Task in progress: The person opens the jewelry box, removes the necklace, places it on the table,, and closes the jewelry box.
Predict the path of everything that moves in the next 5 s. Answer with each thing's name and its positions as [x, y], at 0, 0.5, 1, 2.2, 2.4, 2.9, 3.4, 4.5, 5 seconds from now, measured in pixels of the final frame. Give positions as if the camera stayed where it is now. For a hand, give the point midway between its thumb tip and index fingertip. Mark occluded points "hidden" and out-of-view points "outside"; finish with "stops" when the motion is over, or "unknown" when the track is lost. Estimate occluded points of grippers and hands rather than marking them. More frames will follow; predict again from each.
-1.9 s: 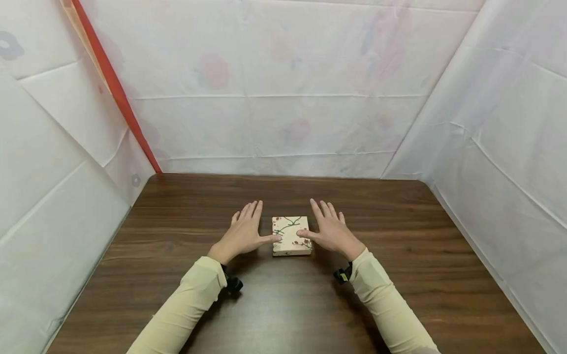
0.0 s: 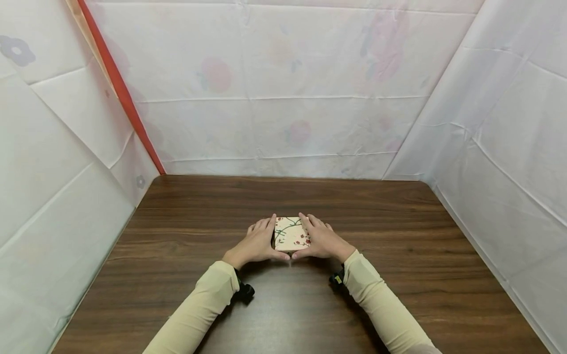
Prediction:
cream floral box lid: [291, 235] [291, 234] [291, 235] [291, 235] [292, 235] [292, 232] [291, 232] [294, 227] [300, 222]
right hand: [289, 235] [288, 235] [288, 235] [287, 237] [288, 237] [288, 236] [287, 237] [291, 229] [297, 224]

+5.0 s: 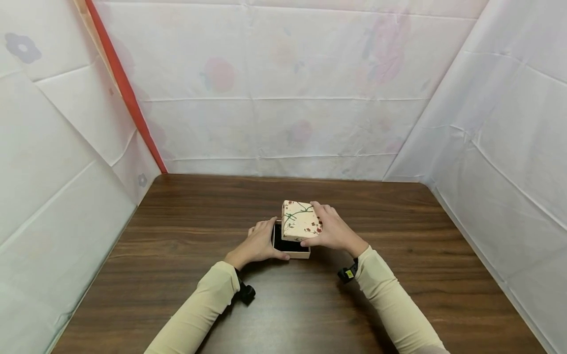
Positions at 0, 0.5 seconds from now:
cream floral box lid: [301, 221] [312, 213]
right hand: [298, 223] [310, 217]

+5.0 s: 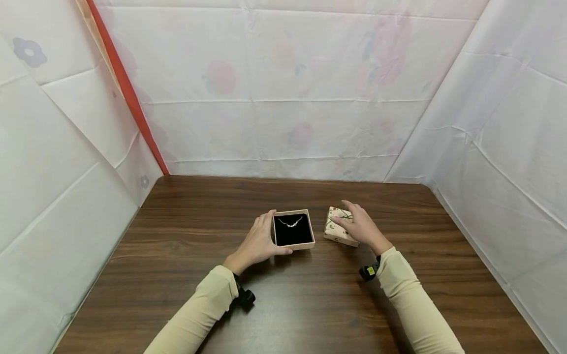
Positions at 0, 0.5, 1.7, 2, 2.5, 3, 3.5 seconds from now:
right hand: [330, 209] [321, 209] [305, 215] [302, 217] [302, 220] [300, 223] [296, 227]

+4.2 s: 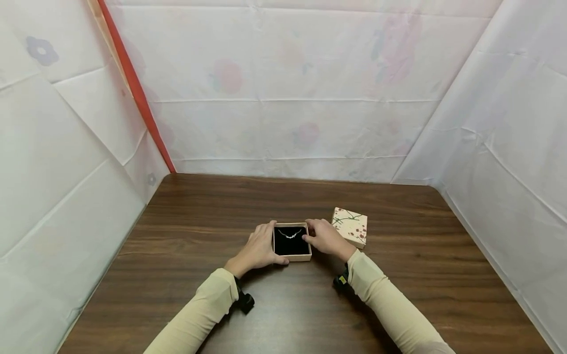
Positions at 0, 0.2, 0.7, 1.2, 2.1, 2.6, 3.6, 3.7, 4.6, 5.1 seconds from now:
right hand: [295, 234] [295, 230] [293, 230] [289, 228] [280, 237] [280, 241] stops

